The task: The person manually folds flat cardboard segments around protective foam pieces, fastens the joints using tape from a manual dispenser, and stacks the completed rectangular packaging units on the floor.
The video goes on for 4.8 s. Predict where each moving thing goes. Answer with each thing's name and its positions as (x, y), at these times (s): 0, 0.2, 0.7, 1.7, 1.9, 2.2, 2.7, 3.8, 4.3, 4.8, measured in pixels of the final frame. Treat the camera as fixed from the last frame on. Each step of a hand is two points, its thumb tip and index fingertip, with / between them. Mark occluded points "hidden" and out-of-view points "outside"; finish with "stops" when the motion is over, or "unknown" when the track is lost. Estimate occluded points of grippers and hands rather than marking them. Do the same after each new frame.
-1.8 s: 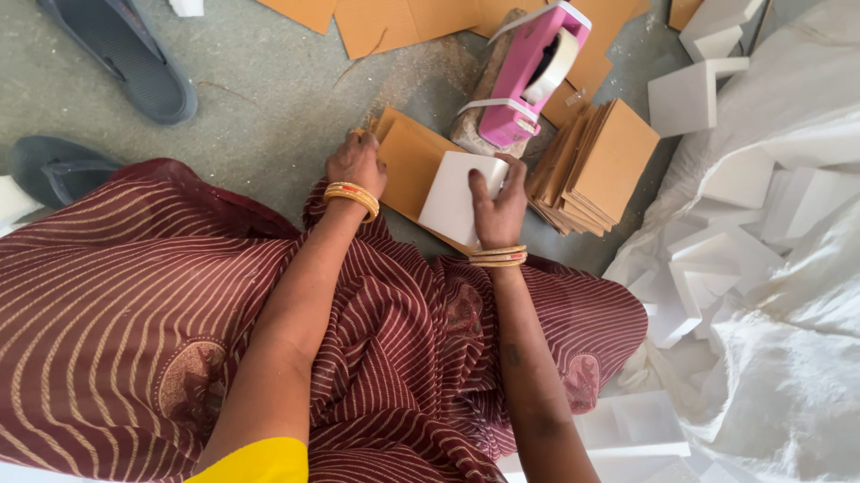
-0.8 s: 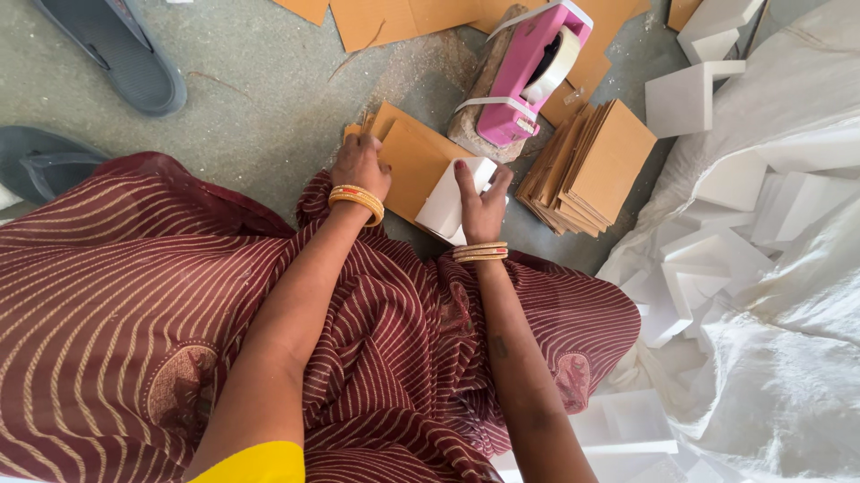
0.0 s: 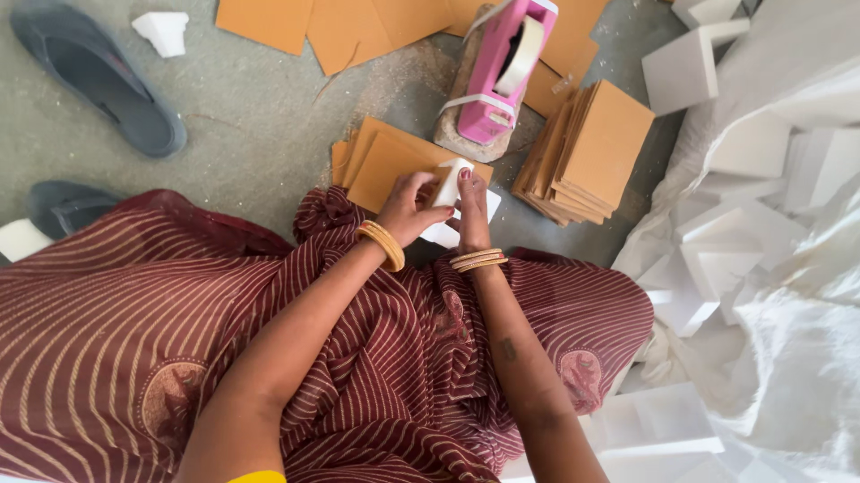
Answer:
white L-shaped foam piece: (451, 199) (448, 194) (437, 170) (467, 204) (466, 210) (462, 221) (493, 154) (481, 189) (450, 180) (470, 177)
brown creased cardboard sheet: (392, 166) (392, 166) (392, 166) (482, 158) (481, 161) (482, 167) (452, 158) (397, 173) (388, 163) (398, 175)
left hand: (451, 212)/(436, 181) (435, 205)/(420, 175) (386, 198)/(377, 166) (434, 212)/(421, 166) (436, 218)/(427, 165) (437, 216)/(428, 167) (419, 216)/(426, 156) (354, 181)/(361, 167) (347, 162)/(367, 111) (342, 190)/(371, 148)
right hand: (467, 175)/(461, 177) (472, 179)/(458, 175) (489, 196)/(509, 165) (514, 220)/(532, 209) (514, 219)/(534, 214) (518, 221)/(538, 223) (532, 204)/(552, 184) (526, 181)/(529, 163) (483, 172)/(484, 162) (496, 173)/(497, 158)

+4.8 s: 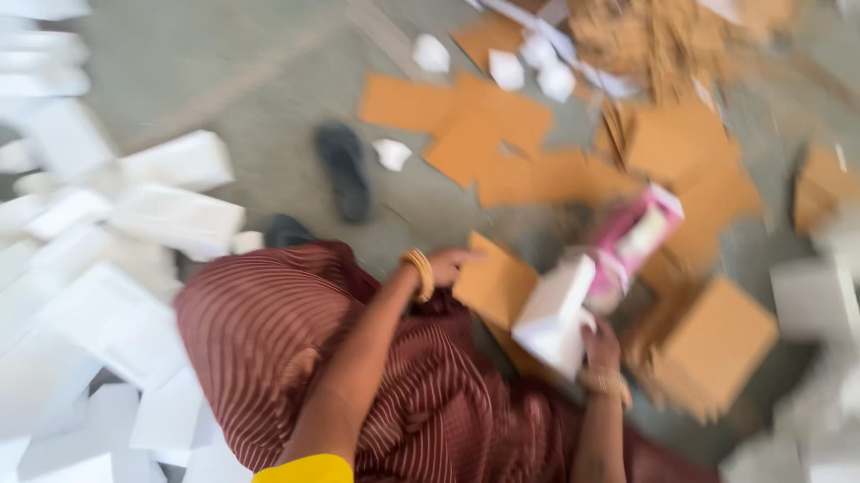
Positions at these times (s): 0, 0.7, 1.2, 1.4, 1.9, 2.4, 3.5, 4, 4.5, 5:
white L-shaped foam piece: (555, 317) (548, 332) (531, 342) (526, 340) (529, 336) (532, 303) (543, 333) (536, 344) (544, 338) (550, 337)
brown creased cardboard sheet: (497, 284) (496, 304) (563, 326) (565, 328) (573, 335) (518, 283) hidden hidden hidden (565, 313)
brown creased cardboard sheet: (719, 342) (719, 342) (719, 342) (719, 342) (719, 342) (719, 342) (719, 342) (719, 342) (719, 342) (705, 356)
left hand: (451, 278)/(485, 258) (492, 303)/(491, 271) (514, 329)/(501, 298) (504, 326)/(494, 294) (503, 326)/(506, 296) (502, 317)/(499, 296) (553, 323)/(555, 296) (545, 321)/(557, 304) stops
right hand: (580, 321)/(585, 311) (574, 331)/(580, 322) (555, 334)/(584, 327) (555, 336)/(578, 332) (550, 343)/(581, 328) (540, 337)/(567, 331) (542, 343)/(548, 349) (561, 338)/(588, 306) (576, 341)/(594, 312) (712, 366)/(752, 315)

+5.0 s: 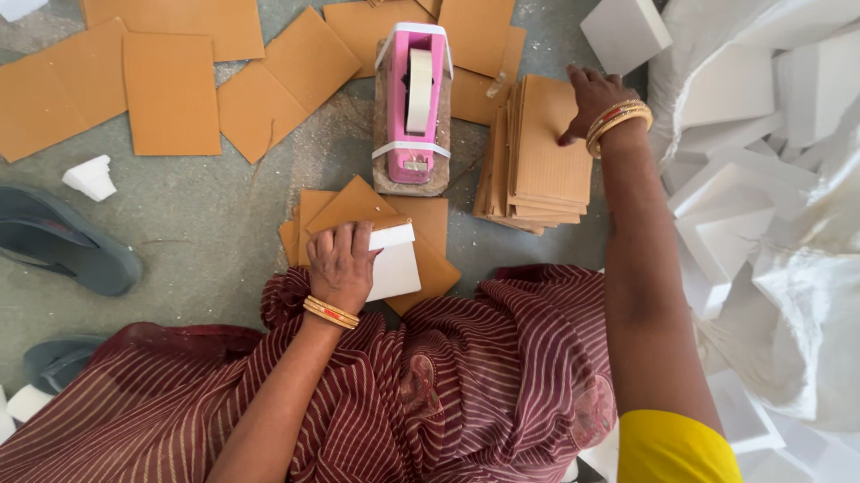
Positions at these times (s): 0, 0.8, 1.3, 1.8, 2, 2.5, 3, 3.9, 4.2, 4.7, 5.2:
white L-shaped foam piece: (391, 259) (383, 257) (382, 236) (385, 223) (387, 227) (385, 227) (392, 222) (380, 234) (384, 230) (386, 226) (395, 240)
brown creased cardboard sheet: (554, 141) (553, 177) (372, 294) (376, 281) (375, 279) (389, 259) (388, 255) (383, 271) (386, 267) (388, 264) (394, 272)
left hand: (377, 251)/(367, 219) (381, 243)/(368, 219) (384, 247)/(373, 220) (362, 255)/(357, 217) (362, 246)/(357, 221) (371, 246)/(356, 226) (361, 245)/(368, 210) (361, 252)/(347, 226) (366, 246)/(349, 221) (367, 243)/(351, 223) (365, 244)/(358, 223)
right hand: (562, 149)/(573, 67) (585, 195)/(605, 181) (383, 278)/(387, 267) (375, 254)/(378, 236) (381, 263)/(382, 238) (362, 294)/(374, 245) (372, 290)/(377, 248) (402, 241)/(413, 214) (401, 241)/(415, 211) (400, 243)/(401, 218) (424, 246)/(418, 218)

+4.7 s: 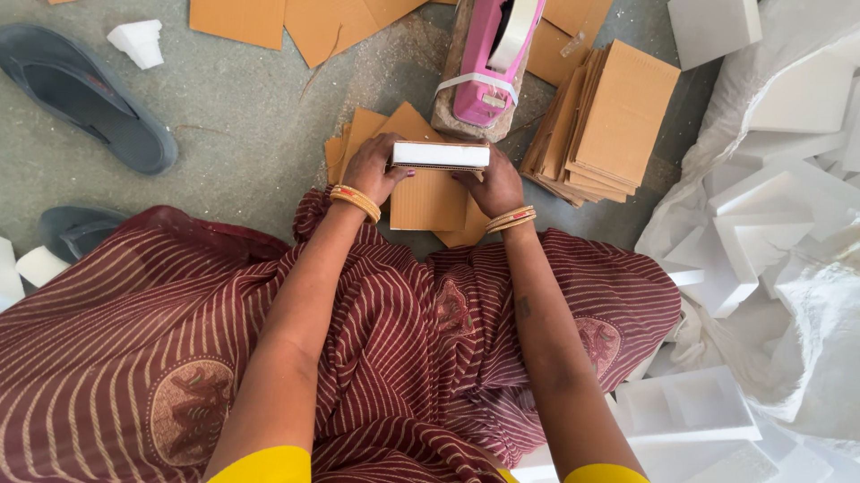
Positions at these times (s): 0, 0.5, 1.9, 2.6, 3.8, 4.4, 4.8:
white L-shaped foam piece: (439, 157) (443, 174) (465, 158) (469, 161) (476, 160) (469, 167) (474, 196)
brown creased cardboard sheet: (441, 144) (443, 157) (470, 146) (476, 149) hidden hidden (473, 181)
brown creased cardboard sheet: (429, 199) (432, 207) (449, 200) (443, 201) (456, 204) (459, 208) (455, 222)
left hand: (412, 173)/(402, 149) (412, 173)/(411, 149) (443, 168)/(445, 140) (441, 164)/(452, 138) (431, 169)/(455, 139) (432, 178)/(455, 147) (435, 191)/(458, 169)
right hand: (453, 175)/(459, 150) (469, 186)/(471, 156) (491, 158)/(491, 141) (465, 190)/(462, 193) (516, 157)/(538, 125) (475, 135)/(506, 86) (473, 176)/(488, 144)

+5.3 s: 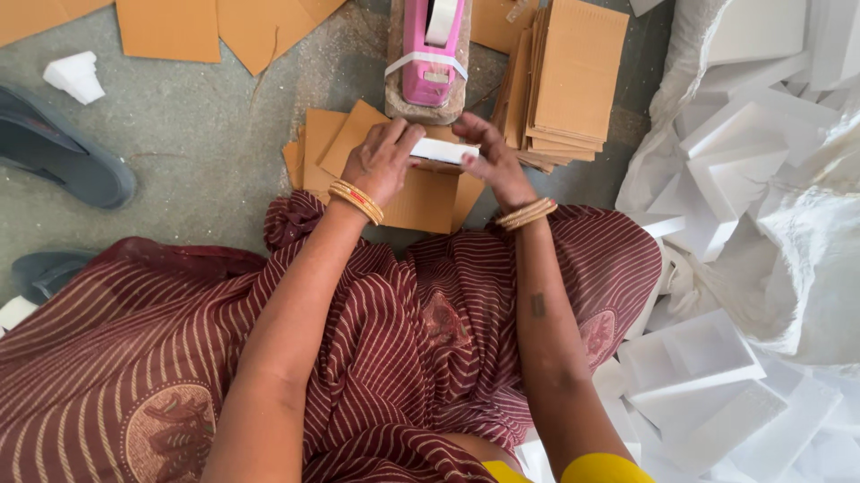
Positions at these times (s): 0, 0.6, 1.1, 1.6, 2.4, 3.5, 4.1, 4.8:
white L-shaped foam piece: (441, 152) (445, 155) (402, 105) (426, 133) (435, 141) (433, 137) (429, 139) (440, 145)
brown creased cardboard sheet: (423, 196) (422, 196) (417, 153) (417, 174) (419, 181) (420, 180) (418, 181) (414, 192)
left hand: (411, 157)/(419, 129) (416, 160)/(421, 132) (373, 146)/(348, 126) (416, 219)/(406, 221) (405, 162)/(388, 127) (413, 152)/(404, 125) (405, 152)/(402, 126) (404, 154)/(413, 124)
right hand: (460, 155)/(465, 118) (429, 173)/(447, 147) (443, 173)/(458, 156) (444, 166)/(442, 119) (441, 166)/(455, 124) (441, 155)/(442, 131) (449, 99)/(445, 108) (429, 164)/(448, 174)

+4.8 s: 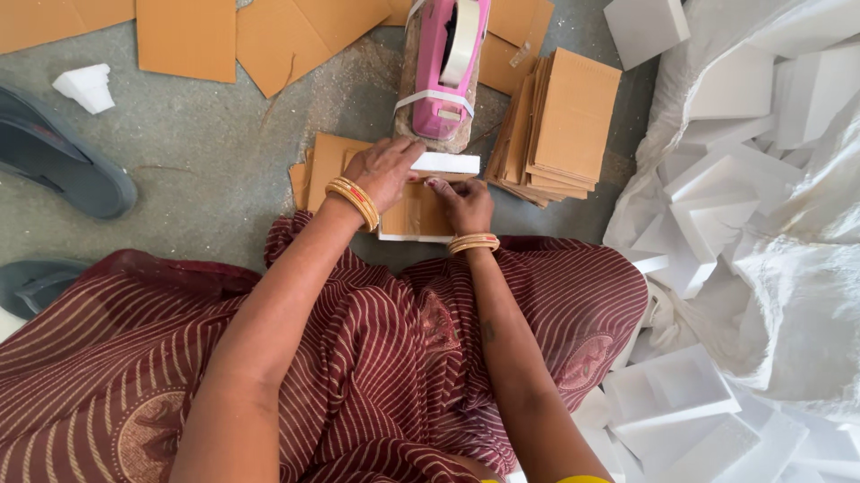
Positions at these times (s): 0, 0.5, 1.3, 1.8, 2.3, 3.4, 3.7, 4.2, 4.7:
white L-shaped foam piece: (443, 164) (442, 161) (438, 166) (447, 211) (413, 151) (440, 163) (442, 155) stops
brown creased cardboard sheet: (417, 208) (424, 202) (430, 202) (429, 232) (423, 184) (445, 181) (447, 172) stops
left hand: (409, 171)/(419, 143) (391, 172)/(414, 140) (396, 181)/(418, 148) (410, 199)/(426, 182) (378, 188)/(359, 167) (414, 173)/(408, 136) (416, 167)/(408, 136) (420, 167)/(413, 128) (424, 168)/(414, 134)
right hand: (431, 182)/(448, 193) (483, 150)/(493, 116) (442, 135)/(463, 91) (444, 179)/(464, 148) (442, 180)/(454, 152) (487, 125)/(483, 108) (463, 89)/(459, 99) (431, 188)/(428, 187) (433, 173)/(437, 187)

